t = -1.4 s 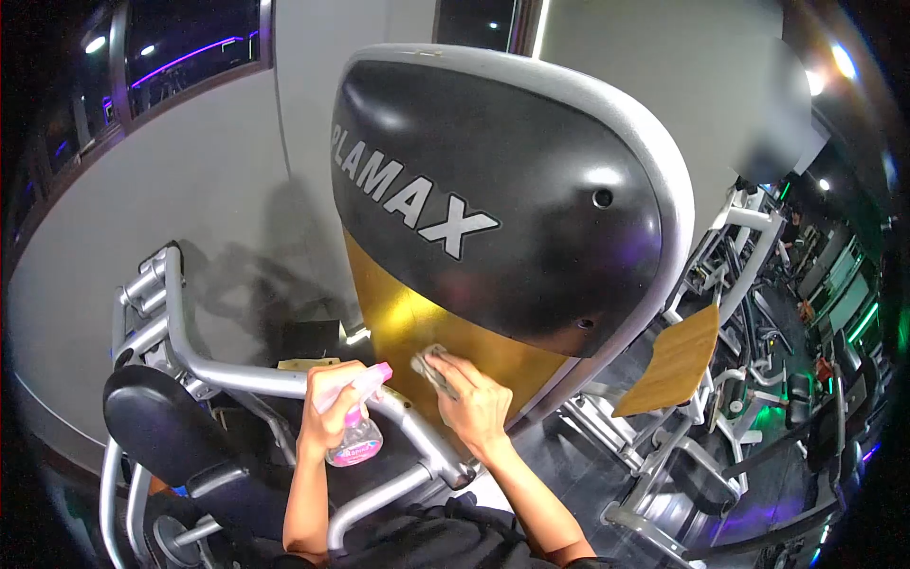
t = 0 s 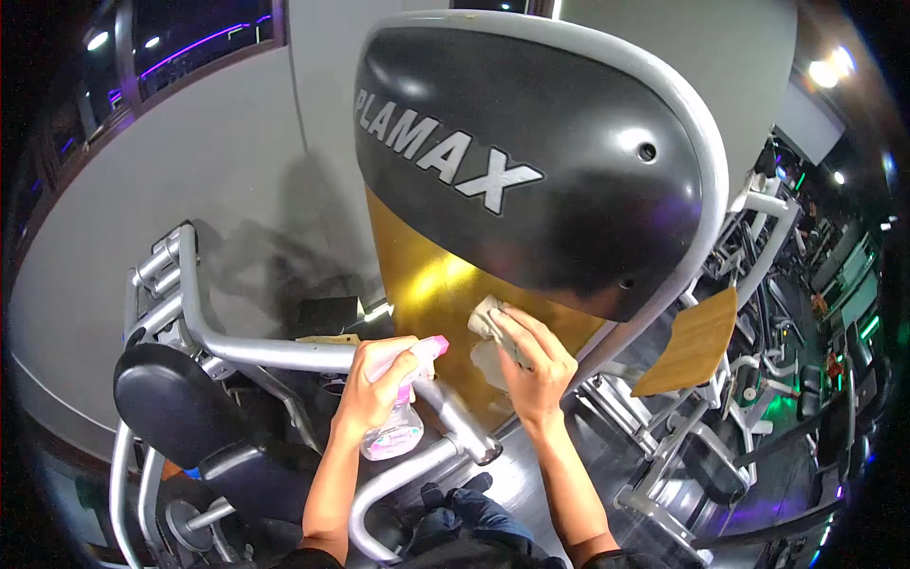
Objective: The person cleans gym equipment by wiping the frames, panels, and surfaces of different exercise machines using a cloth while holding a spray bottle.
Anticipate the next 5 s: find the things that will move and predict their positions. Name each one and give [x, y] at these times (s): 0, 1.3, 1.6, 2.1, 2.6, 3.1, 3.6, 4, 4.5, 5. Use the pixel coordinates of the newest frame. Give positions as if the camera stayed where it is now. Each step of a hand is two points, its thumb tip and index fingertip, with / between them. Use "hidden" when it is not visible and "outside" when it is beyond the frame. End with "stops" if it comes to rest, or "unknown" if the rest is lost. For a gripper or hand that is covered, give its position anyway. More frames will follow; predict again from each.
clear spray bottle with pink nozzle: [394, 413] [423, 431] [439, 465] [469, 478] [464, 480] [464, 479] [460, 481] [461, 481] [474, 477] [479, 476]
beige cleaning cloth: [489, 334] [522, 345] [513, 393] [553, 365] [502, 412] [489, 367] [459, 380] [469, 367] [487, 438] [501, 410]
left hand: [418, 349]/[428, 369] [430, 366]/[457, 370] [438, 399]/[456, 406] [466, 421]/[477, 425] [465, 433]/[472, 437] [465, 433]/[473, 442] [457, 433]/[470, 441] [461, 436]/[470, 441] [481, 446]/[480, 443] [482, 441]/[481, 443]
right hand: [500, 338]/[498, 310] [541, 345]/[538, 323] [523, 404]/[518, 386] [562, 372]/[567, 357] [503, 422]/[506, 409] [499, 376]/[503, 356] [468, 395]/[462, 375] [479, 384]/[472, 370] [502, 423]/[501, 420] [517, 404]/[506, 397]

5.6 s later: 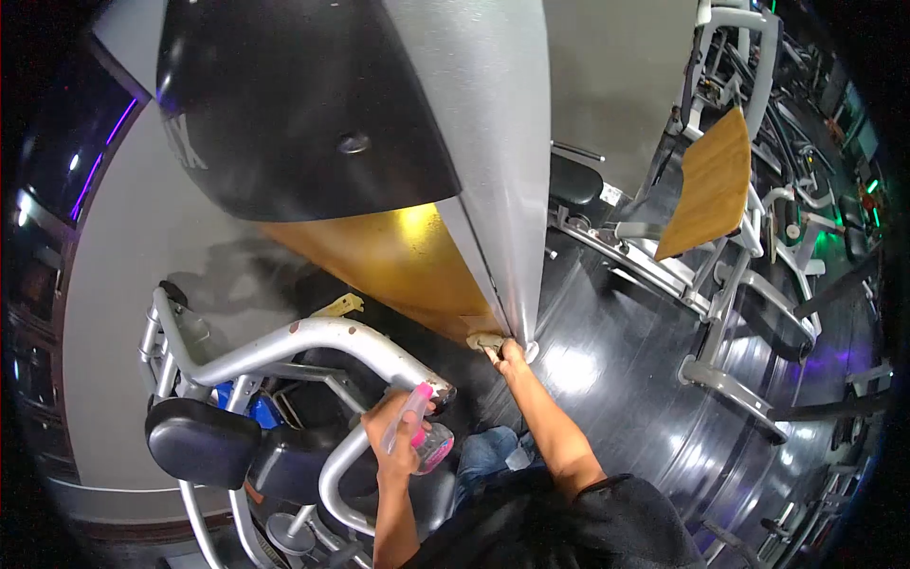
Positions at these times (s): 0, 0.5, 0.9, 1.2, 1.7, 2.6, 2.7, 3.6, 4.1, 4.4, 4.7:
clear spray bottle with pink nozzle: [425, 435] [464, 445] [484, 426] [483, 418] [494, 433] [550, 513] [571, 508] [759, 367] [757, 260] [750, 229] [749, 220]
beige cleaning cloth: [485, 344] [481, 343] [492, 350] [477, 346] [484, 341] [660, 474] [670, 472] [771, 363] [775, 288] [773, 255] [751, 251]
left hand: [404, 406]/[427, 394] [481, 433]/[482, 424] [497, 411]/[494, 415] [500, 406]/[498, 406] [505, 420]/[509, 417] [589, 487]/[599, 477] [609, 477]/[622, 467] [772, 326]/[764, 337] [755, 222]/[755, 235] [752, 199]/[749, 211] [754, 212]/[749, 218]
right hand: [501, 330]/[491, 323] [502, 332]/[490, 327] [501, 339]/[496, 337] [491, 334]/[489, 325] [509, 327]/[501, 329] [681, 471]/[686, 451] [692, 468]/[696, 450] [779, 352]/[780, 335] [780, 275]/[771, 265] [781, 236]/[765, 235] [757, 229]/[743, 233]

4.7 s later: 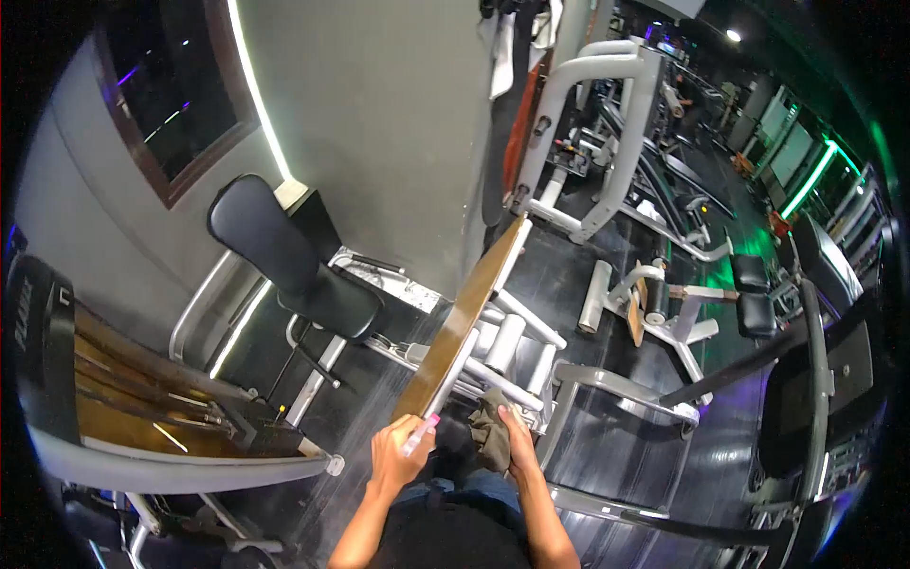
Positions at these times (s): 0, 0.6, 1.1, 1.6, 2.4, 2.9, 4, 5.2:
clear spray bottle with pink nozzle: [418, 437] [431, 434] [432, 434] [422, 514] [422, 500] [430, 481] [475, 407] [490, 372]
beige cleaning cloth: [491, 430] [498, 408] [502, 399] [441, 417] [473, 379] [442, 413] [485, 319] [466, 350]
left hand: [431, 426]/[425, 430] [439, 427]/[431, 430] [436, 423]/[428, 429] [390, 483]/[402, 490] [387, 476]/[400, 472] [397, 457]/[408, 450] [473, 370]/[473, 373] [494, 347]/[484, 364]
right hand: [501, 406]/[493, 400] [506, 380]/[489, 381] [505, 374]/[496, 367] [440, 383]/[447, 379] [471, 353]/[466, 354] [444, 384]/[444, 383] [492, 290]/[495, 289] [461, 322]/[462, 324]

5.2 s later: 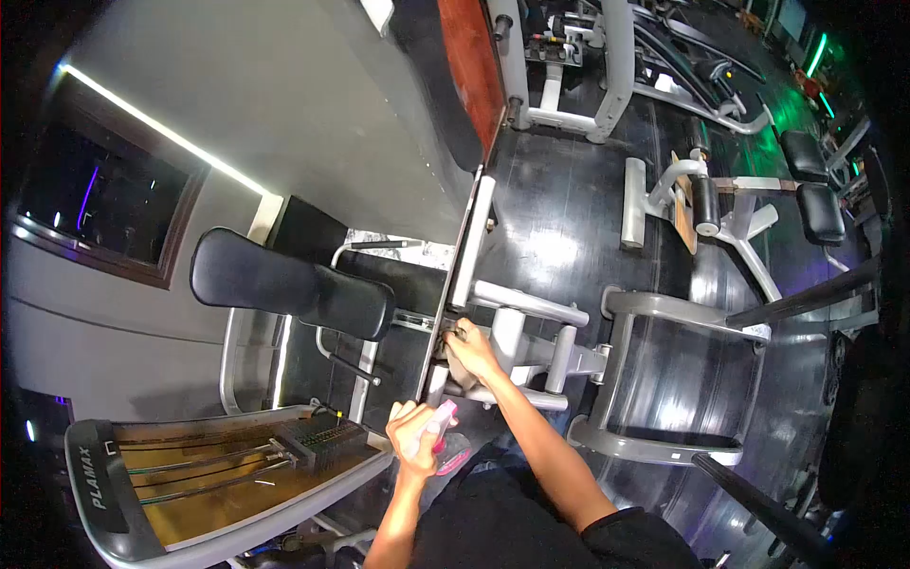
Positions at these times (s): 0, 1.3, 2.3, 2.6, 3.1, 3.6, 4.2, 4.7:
clear spray bottle with pink nozzle: [446, 441] [446, 427] [442, 420] [451, 384] [471, 322] [465, 304] [471, 305] [459, 277]
beige cleaning cloth: [459, 361] [451, 357] [474, 284] [473, 289] [484, 251] [494, 217] [492, 266] [511, 209]
left hand: [438, 421]/[450, 418] [431, 414]/[442, 409] [429, 403]/[437, 392] [439, 364]/[444, 353] [460, 288]/[469, 293] [469, 282]/[473, 290] [460, 269]/[470, 283] [462, 258]/[469, 270]
right hand: [444, 331]/[449, 328] [448, 334]/[450, 330] [466, 243]/[476, 244] [463, 256]/[472, 253] [473, 220]/[483, 220] [480, 186]/[493, 186] [477, 244]/[478, 233] [496, 186]/[484, 183]

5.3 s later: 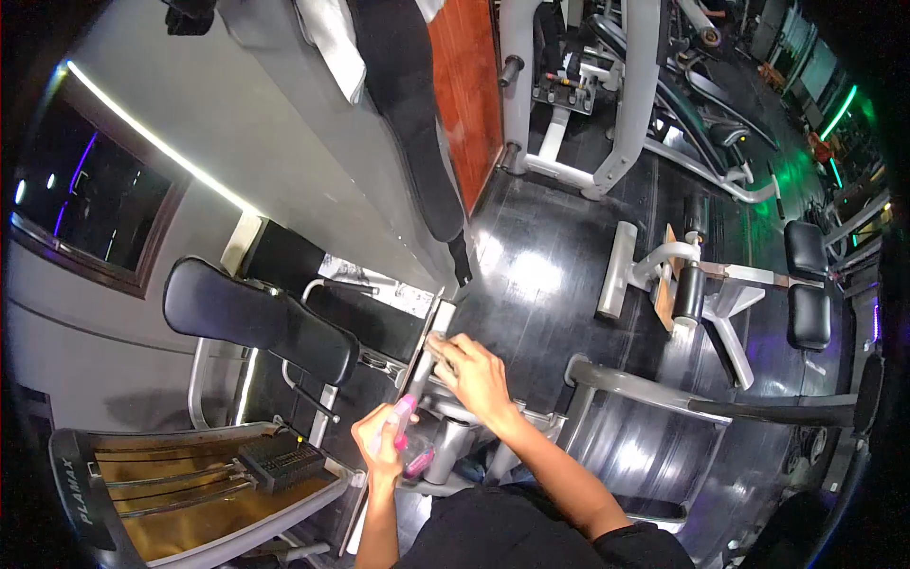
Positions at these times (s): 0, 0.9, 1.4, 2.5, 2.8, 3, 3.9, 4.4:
clear spray bottle with pink nozzle: [408, 441] [395, 473] [385, 499] [386, 495] [385, 497] [385, 494] [395, 455] [395, 460]
beige cleaning cloth: [444, 361] [415, 421] [429, 459] [415, 440] [433, 384] [433, 406] [458, 357] [460, 365]
left hand: [396, 411]/[412, 409] [354, 424]/[385, 415] [354, 466]/[383, 455] [362, 466]/[388, 459] [363, 469]/[387, 461] [364, 468]/[388, 459] [387, 439]/[399, 434] [394, 438]/[401, 438]
right hand: [440, 360]/[434, 336] [415, 413]/[409, 397] [411, 439]/[410, 436] [410, 423]/[419, 407] [440, 357]/[441, 347] [430, 378]/[437, 370] [455, 328]/[459, 319] [453, 341]/[458, 329]

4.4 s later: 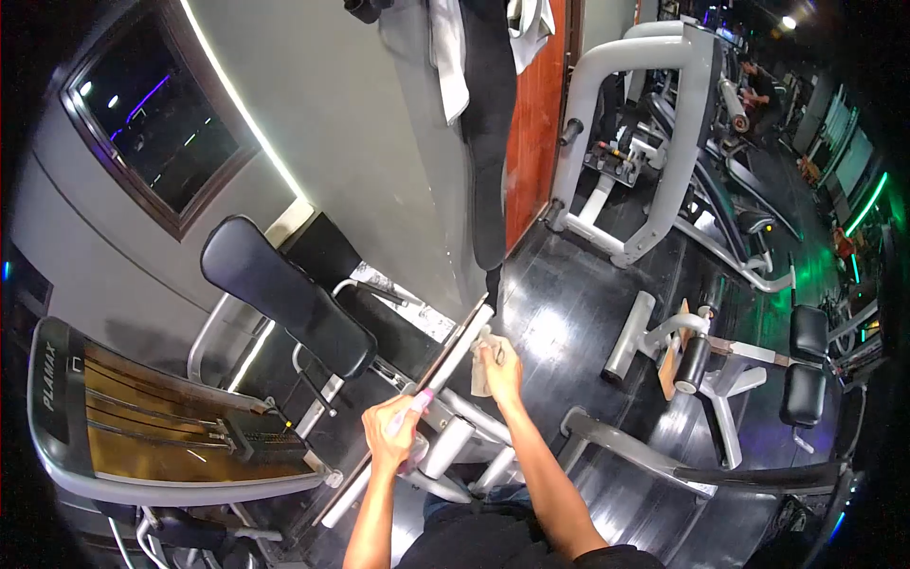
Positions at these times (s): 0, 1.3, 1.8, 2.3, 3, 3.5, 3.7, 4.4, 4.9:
clear spray bottle with pink nozzle: [412, 427] [365, 533] [321, 563] outside outside outside outside [326, 559] [341, 545]
beige cleaning cloth: [483, 366] [392, 469] [342, 519] [350, 518] [343, 535] [350, 526] [353, 537] [372, 510] [413, 456]
left hand: [419, 404]/[421, 410] [355, 501]/[363, 507] [292, 532]/[317, 529] [286, 553]/[309, 556] [285, 555]/[307, 559] [288, 552]/[310, 558] [290, 548]/[311, 553] [310, 530]/[332, 535] [332, 519]/[351, 525]
right hand: [483, 341]/[489, 335] [388, 460]/[390, 447] [344, 523]/[337, 511] [344, 514]/[342, 504] [348, 519]/[333, 514] [356, 507]/[356, 494] [352, 522]/[358, 510] [370, 493]/[380, 481] [408, 430]/[405, 421]

